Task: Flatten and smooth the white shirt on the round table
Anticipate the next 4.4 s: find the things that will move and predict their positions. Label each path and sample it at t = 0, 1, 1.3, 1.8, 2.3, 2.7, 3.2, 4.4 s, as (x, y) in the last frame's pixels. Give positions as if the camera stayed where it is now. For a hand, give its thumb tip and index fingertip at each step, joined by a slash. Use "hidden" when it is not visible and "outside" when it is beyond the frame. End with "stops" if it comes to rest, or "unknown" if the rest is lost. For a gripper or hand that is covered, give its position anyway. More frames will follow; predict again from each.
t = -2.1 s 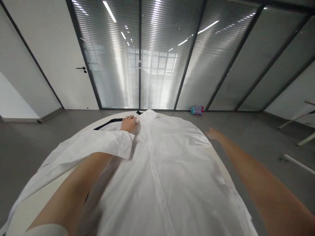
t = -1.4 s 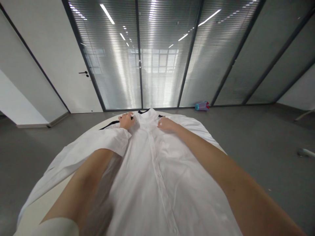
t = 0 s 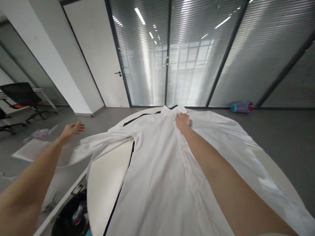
white button-up shirt: (184, 161) (186, 160) (185, 165) (191, 177) (195, 201) (192, 186) (188, 174) (175, 156)
right hand: (179, 118)/(178, 114) (176, 120)/(178, 118) (185, 124)/(183, 121) (255, 175)/(261, 176) unknown

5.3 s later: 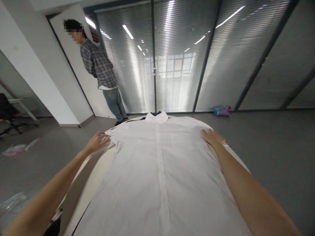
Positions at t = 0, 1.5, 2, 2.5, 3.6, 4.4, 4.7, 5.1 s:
left hand: (109, 140)/(109, 137) (121, 126)/(122, 124) (134, 121)/(134, 121) (151, 129)/(149, 126) (133, 134)/(132, 129) (148, 141)/(147, 135) stops
right hand: (203, 129)/(208, 130) (203, 130)/(208, 131) (203, 130)/(207, 131) (203, 130)/(207, 132) (174, 135)/(177, 130) (174, 135)/(177, 130) (171, 136)/(174, 131) (179, 133)/(183, 129)

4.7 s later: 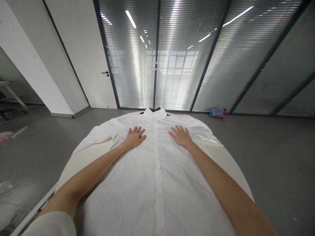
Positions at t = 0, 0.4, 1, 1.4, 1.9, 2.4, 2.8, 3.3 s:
left hand: (145, 136)/(145, 130) (145, 136)/(145, 130) (145, 136)/(146, 130) (159, 140)/(160, 132) (104, 120)/(108, 123) (137, 135)/(137, 130) (135, 116)/(142, 119) (109, 122)/(118, 118)
right hand: (170, 133)/(172, 128) (177, 130)/(182, 126) (175, 127)/(176, 125) (159, 138)/(159, 131) (167, 138)/(165, 133) (167, 138)/(166, 133) (169, 118)/(165, 120) (203, 121)/(195, 118)

